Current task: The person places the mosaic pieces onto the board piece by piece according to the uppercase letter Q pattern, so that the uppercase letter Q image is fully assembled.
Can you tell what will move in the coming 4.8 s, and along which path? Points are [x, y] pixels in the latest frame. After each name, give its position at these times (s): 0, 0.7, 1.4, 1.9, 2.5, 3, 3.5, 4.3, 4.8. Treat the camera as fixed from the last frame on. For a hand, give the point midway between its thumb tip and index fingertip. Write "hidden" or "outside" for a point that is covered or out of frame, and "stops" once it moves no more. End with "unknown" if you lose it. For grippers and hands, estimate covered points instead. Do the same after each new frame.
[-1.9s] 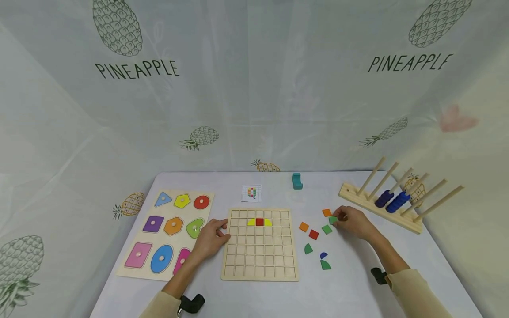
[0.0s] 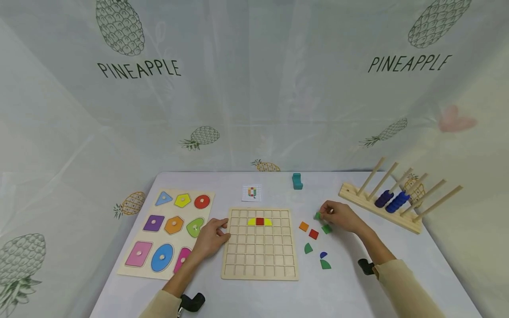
green square mosaic tile: [318, 216] [300, 217] [289, 219] [284, 220] [278, 222] [274, 225] [270, 228] stops
right hand: [324, 217] [305, 217] [292, 218] [286, 219] [280, 221] [275, 225] [271, 228] stops

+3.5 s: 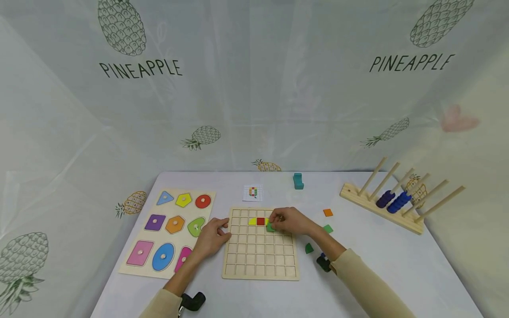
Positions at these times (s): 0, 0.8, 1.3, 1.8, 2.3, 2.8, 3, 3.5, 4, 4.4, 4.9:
right hand: [272, 228] [271, 231] [271, 231] [270, 231] [271, 231] [273, 230] [278, 228] [292, 225] [312, 226] [326, 228] [331, 232]

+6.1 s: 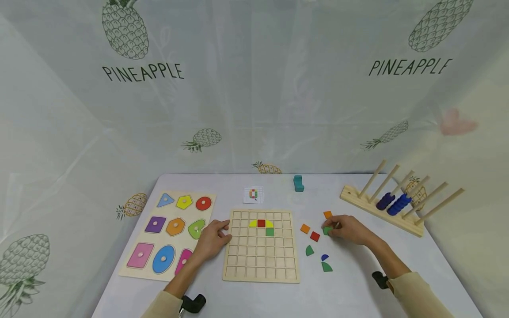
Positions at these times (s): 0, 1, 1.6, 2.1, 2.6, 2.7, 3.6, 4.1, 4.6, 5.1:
green square mosaic tile: [327, 231] [313, 223] [301, 221] [288, 222] [275, 228] [272, 232] [270, 239] stops
right hand: [330, 234] [315, 225] [304, 221] [290, 222] [276, 231] [273, 234] [270, 241] [271, 243] stops

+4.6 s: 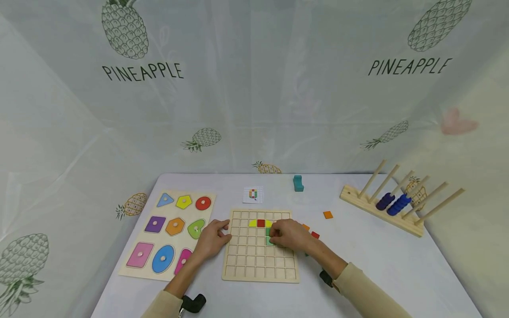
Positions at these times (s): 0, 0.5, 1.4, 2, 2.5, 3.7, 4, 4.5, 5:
orange square mosaic tile: [328, 215] [328, 215] [328, 215] [327, 214] [327, 214] [325, 214] [319, 213] [299, 214] [288, 213]
right hand: [272, 245] [272, 244] [281, 239] [314, 224] [328, 216] [324, 218] [318, 216] [298, 216] [286, 214]

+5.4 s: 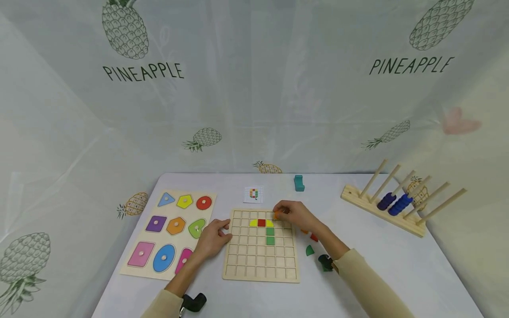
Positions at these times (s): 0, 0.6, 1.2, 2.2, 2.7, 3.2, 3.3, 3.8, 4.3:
orange square mosaic tile: [278, 215] [261, 222] [253, 229] stops
right hand: [276, 216] [260, 224] [252, 231] [251, 233] [252, 233] [252, 234] [252, 234] [263, 230] [287, 225]

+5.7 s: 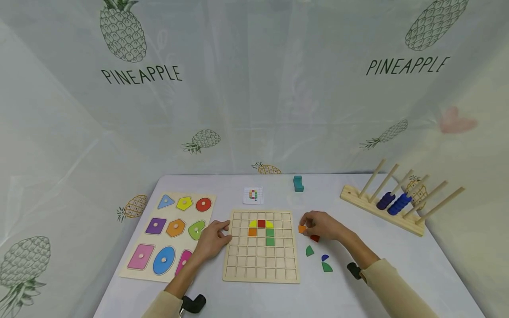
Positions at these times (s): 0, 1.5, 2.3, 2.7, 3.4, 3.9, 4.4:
orange square mosaic tile: [302, 229] [301, 229] [284, 227] [271, 229] [255, 237] [252, 241] [251, 241]
right hand: [305, 232] [303, 232] [285, 228] [271, 230] [255, 238] [252, 242] [252, 244]

